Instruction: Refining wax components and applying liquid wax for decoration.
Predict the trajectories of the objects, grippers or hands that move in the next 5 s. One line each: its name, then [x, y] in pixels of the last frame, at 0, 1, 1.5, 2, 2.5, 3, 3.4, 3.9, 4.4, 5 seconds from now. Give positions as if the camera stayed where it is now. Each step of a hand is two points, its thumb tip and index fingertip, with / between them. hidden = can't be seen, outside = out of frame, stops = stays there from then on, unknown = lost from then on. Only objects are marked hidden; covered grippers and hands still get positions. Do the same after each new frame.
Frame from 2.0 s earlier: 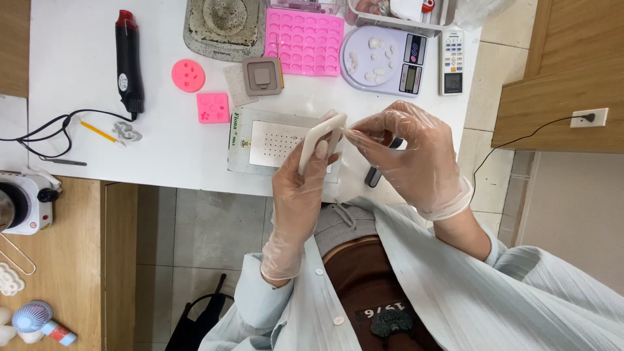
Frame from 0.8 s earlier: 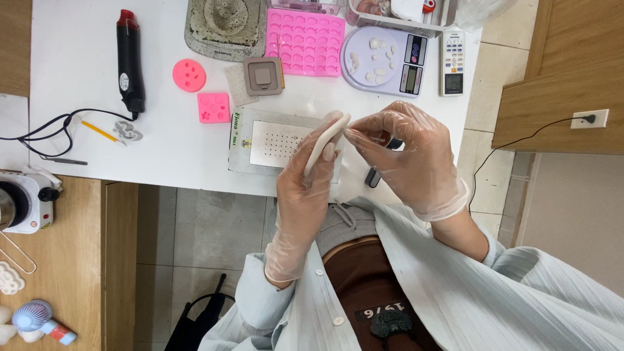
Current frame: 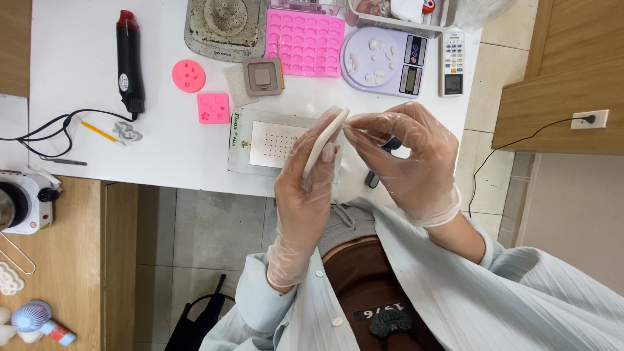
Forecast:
white square wax frame with thin stem: [325, 142] [330, 143] [332, 146] [308, 135] [267, 143] [229, 127] [221, 110] [209, 112] [232, 111] [320, 115]
wooden-handled needle tool: [282, 69] [282, 69] [282, 69] [282, 69] [282, 69] hidden hidden hidden hidden [417, 74]
left hand: [333, 149]/[334, 117] [341, 154]/[335, 121] [330, 158]/[340, 123] [301, 132]/[306, 105] [223, 140]/[254, 100] [259, 132]/[197, 87] [275, 123]/[152, 66] [153, 103]/[214, 66] [171, 97]/[236, 60] [277, 97]/[322, 67]
right hand: [351, 135]/[358, 117] [352, 142]/[357, 127] [353, 142]/[357, 127] [335, 142]/[348, 91] [298, 82]/[302, 81] [283, 79]/[299, 78] [276, 80]/[289, 82] [278, 88]/[284, 93] [284, 90]/[284, 99] [409, 73]/[402, 62]

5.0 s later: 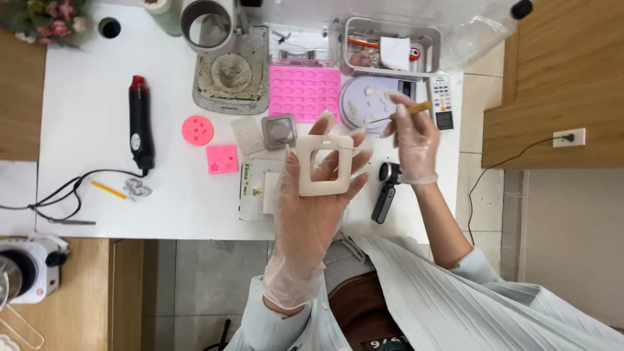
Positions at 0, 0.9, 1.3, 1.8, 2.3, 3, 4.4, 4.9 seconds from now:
white square wax frame with thin stem: [325, 165] [446, 202] [444, 202] [445, 203] [445, 203] [438, 199] [486, 205] [418, 175]
wooden-handled needle tool: [408, 111] outside outside outside outside [585, 276] [495, 172] [530, 183]
left hand: [285, 154]/[322, 120] [415, 171]/[457, 170] [415, 172]/[456, 173] [418, 174]/[457, 175] [418, 177]/[457, 176] [413, 177]/[448, 170] [508, 224]/[480, 160] [403, 162]/[426, 132]
right hand: [400, 109]/[392, 98] [618, 319]/[588, 272] [595, 314]/[568, 268] [585, 313]/[562, 269] [566, 299]/[556, 262] [500, 277]/[503, 251] [498, 165]/[479, 171] [461, 172]/[473, 166]

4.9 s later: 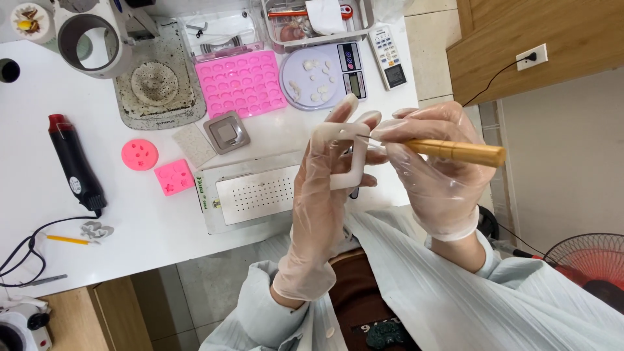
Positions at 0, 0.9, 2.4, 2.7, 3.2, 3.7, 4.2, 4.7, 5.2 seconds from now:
white square wax frame with thin stem: [340, 156] [345, 176] [347, 178] [345, 177] [339, 177] [352, 185] [357, 186] stops
wooden-handled needle tool: [434, 147] [478, 204] [474, 191] [480, 190] [471, 215] [457, 221] [452, 218] stops
left hand: [310, 150]/[345, 104] [302, 158]/[356, 124] [305, 161]/[361, 127] [303, 162]/[359, 126] [314, 201]/[350, 136] [346, 233]/[346, 138] [358, 232]/[352, 136] [361, 222]/[359, 136] [359, 222]/[356, 136]
right hand: [385, 142]/[394, 133] [438, 209]/[427, 181] [435, 183]/[436, 167] [445, 178]/[440, 170] [440, 164]/[439, 178] [375, 173]/[396, 153] [368, 169]/[388, 156] [373, 168]/[390, 152] [372, 164]/[387, 149]

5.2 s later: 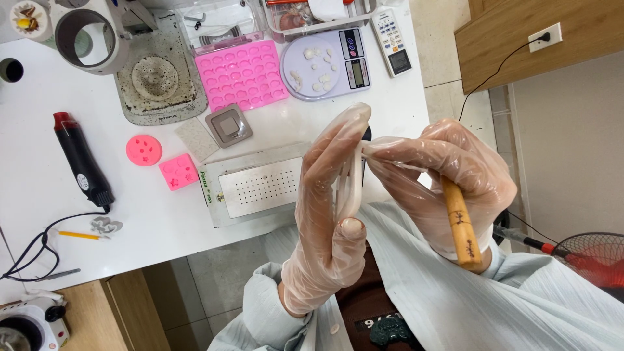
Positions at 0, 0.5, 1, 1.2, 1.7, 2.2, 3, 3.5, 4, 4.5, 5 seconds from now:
white square wax frame with thin stem: [351, 179] [355, 179] [351, 180] [343, 167] [343, 164] [345, 163] [346, 164] [342, 162] [342, 163] [346, 161] [347, 161]
wooden-handled needle tool: [456, 213] [440, 217] [428, 222] [441, 210] [442, 213] [445, 212] [433, 210] [423, 203] [425, 202] [427, 207] [420, 208]
left hand: [352, 223]/[351, 130] [353, 215]/[354, 128] [351, 213]/[349, 130] [329, 205]/[342, 134] [329, 202]/[342, 134] [329, 201]/[345, 136] [332, 202]/[348, 138] [326, 192]/[346, 136] [324, 192]/[347, 135] [330, 190]/[349, 135] [337, 187]/[351, 137]
right hand: [371, 159]/[385, 143] [368, 158]/[386, 142] [365, 158]/[377, 144] [361, 164]/[383, 139] [366, 161]/[397, 130] [365, 158]/[384, 135] [364, 154]/[387, 137] [360, 152]/[380, 136] [358, 155]/[378, 131] [361, 163]/[379, 136] [361, 158]/[379, 139]

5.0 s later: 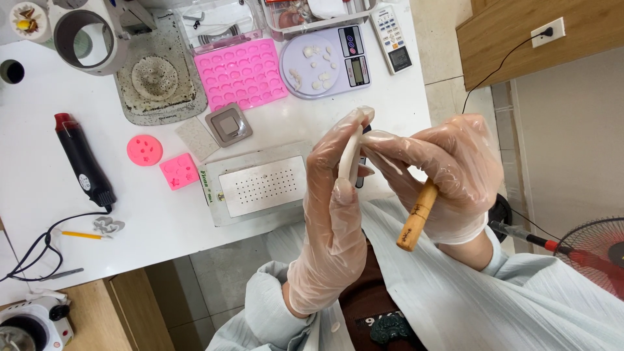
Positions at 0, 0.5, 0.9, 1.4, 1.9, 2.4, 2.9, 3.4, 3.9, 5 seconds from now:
white square wax frame with thin stem: [349, 159] [331, 159] [332, 158] [334, 159] [334, 160] [334, 161] [365, 168] [380, 162] stops
wooden-handled needle tool: [422, 206] [557, 182] [470, 193] [438, 189] [434, 188] [437, 185] [460, 127] hidden hidden [445, 121]
left hand: [339, 184]/[353, 134] [281, 147]/[346, 110] [281, 148]/[340, 109] [287, 150]/[341, 114] [289, 149]/[342, 113] [292, 151]/[343, 114] [395, 186]/[359, 132] [422, 173]/[349, 114] [429, 168]/[353, 110] [429, 170]/[358, 110]
right hand: [363, 156]/[381, 137] [587, 204]/[525, 120] [447, 191]/[420, 172] [424, 203]/[393, 171] [415, 197]/[394, 170] [417, 178]/[399, 172] [486, 120]/[440, 138] [435, 99]/[415, 124] [430, 102]/[413, 123] [441, 104]/[420, 128]

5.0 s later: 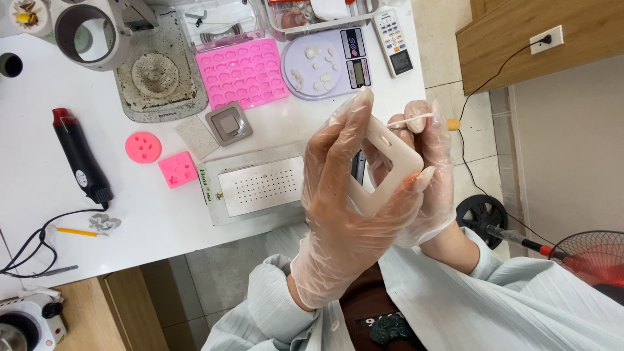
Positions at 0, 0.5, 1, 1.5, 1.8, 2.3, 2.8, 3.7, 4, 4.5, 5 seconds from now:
white square wax frame with thin stem: [382, 166] [377, 166] [374, 165] [334, 148] [334, 151] [336, 152] [331, 149] [333, 154] [333, 152] [338, 153] [321, 148]
wooden-handled needle tool: [444, 125] [439, 133] [440, 134] [439, 160] [440, 170] [426, 172] [423, 172] [413, 165] [414, 161] [399, 163] [384, 150]
left hand: [427, 174]/[357, 113] [417, 174]/[355, 111] [416, 175]/[353, 112] [298, 146]/[343, 95] [289, 135]/[351, 97] [298, 136]/[356, 107] [289, 139]/[346, 104] [294, 139]/[345, 108] [294, 139]/[345, 105] [300, 145]/[350, 111] [286, 136]/[330, 104]
right hand: [440, 108]/[418, 131] [443, 122]/[416, 135] [440, 118]/[421, 158] [418, 148]/[399, 147] [414, 163]/[424, 148] [391, 154]/[416, 162] [387, 149]/[393, 148] [367, 153]/[394, 138] [365, 149]/[389, 133] [351, 150]/[375, 136] [358, 146]/[380, 134]

